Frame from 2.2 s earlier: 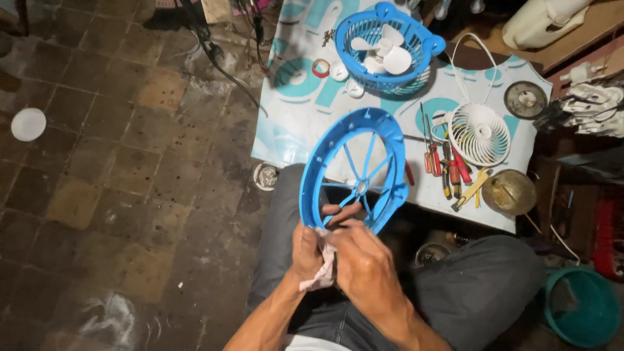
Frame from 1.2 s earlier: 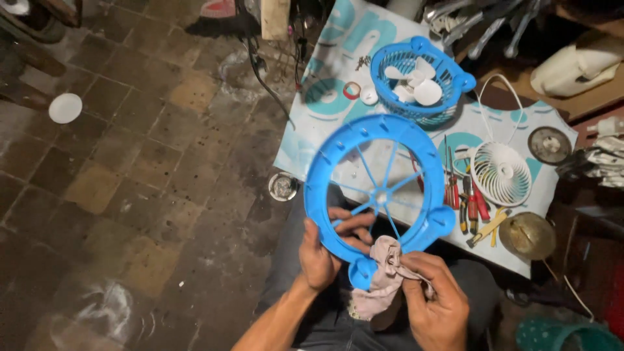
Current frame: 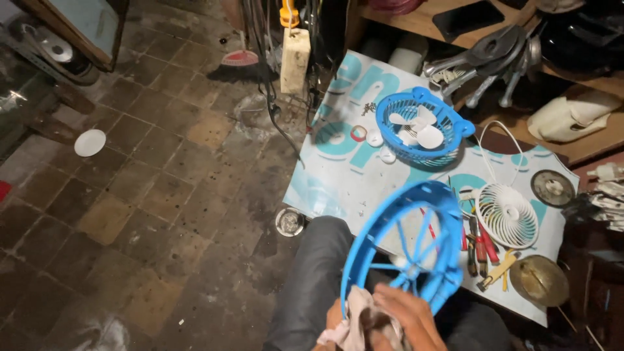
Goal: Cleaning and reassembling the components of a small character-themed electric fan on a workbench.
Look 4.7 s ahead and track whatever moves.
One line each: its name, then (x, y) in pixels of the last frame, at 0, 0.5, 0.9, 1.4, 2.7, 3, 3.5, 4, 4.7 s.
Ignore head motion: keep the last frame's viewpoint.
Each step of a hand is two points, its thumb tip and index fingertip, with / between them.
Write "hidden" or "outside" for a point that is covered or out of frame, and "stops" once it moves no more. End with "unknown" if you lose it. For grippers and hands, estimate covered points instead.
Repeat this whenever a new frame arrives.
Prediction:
blue Doraemon-face fan front cover: (392, 257) (396, 259) (394, 263) (392, 244) (427, 307) (408, 285) (389, 266) (386, 261) (383, 262)
pale pink cleaning cloth: (361, 322) (533, 304) (522, 319) (470, 321) (518, 310) (531, 324) (576, 342) outside outside
right hand: (377, 325)/(375, 297) (529, 251)/(503, 260) (522, 330)/(566, 295) (538, 333)/(521, 306) (544, 318)/(539, 298) (591, 334)/(572, 312) outside (570, 347)/(582, 337) (560, 346)/(572, 336)

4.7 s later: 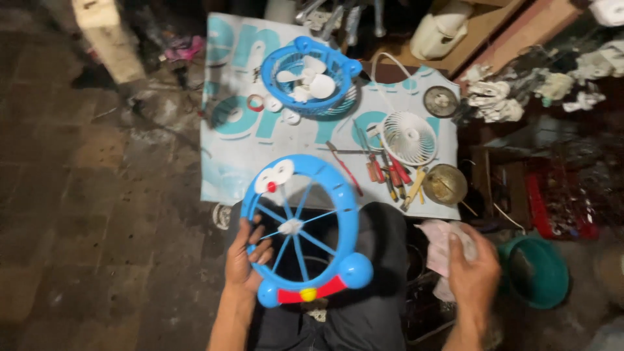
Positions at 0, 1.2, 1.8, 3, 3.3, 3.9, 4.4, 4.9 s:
blue Doraemon-face fan front cover: (298, 226) (315, 183) (367, 154) (414, 155) (445, 175) (452, 206) (409, 253) (372, 272)
pale pink cleaning cloth: (445, 250) (368, 169) stops
blue fan rear housing with white blades: (308, 79) (308, 79) (310, 74) (260, 249) (288, 277) (316, 282) (303, 281) (268, 288)
left hand: (244, 221)/(257, 220) (258, 165)/(280, 168) (292, 82)/(289, 88) (222, 211)/(232, 193) (268, 233)/(284, 225) (276, 207)/(289, 208) (230, 264)/(241, 243) (231, 317)/(238, 288)
right hand: (455, 238)/(462, 226) (355, 177)/(361, 167) (396, 171)/(392, 169) (404, 185)/(395, 175) (419, 201)/(405, 189) (418, 219)/(408, 218) (392, 266)/(389, 255) (404, 257)/(412, 235)

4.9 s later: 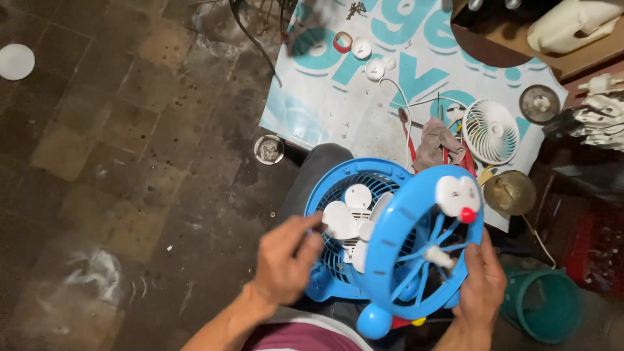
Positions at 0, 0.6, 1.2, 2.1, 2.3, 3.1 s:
blue Doraemon-face fan front cover: (426, 249) (369, 227) stops
blue fan rear housing with white blades: (356, 226) (371, 235) (371, 234) (372, 229) (376, 228) (369, 233)
left hand: (317, 239)/(321, 216) (303, 237)/(301, 206) (306, 236)/(300, 208) (317, 237)/(304, 207) (321, 236)/(307, 206) (327, 259)/(307, 224)
right hand: (471, 246)/(483, 229) (428, 231)/(440, 215) (425, 231)/(437, 215) (426, 228)/(437, 212) (430, 224)/(430, 208) (431, 233)/(426, 220)

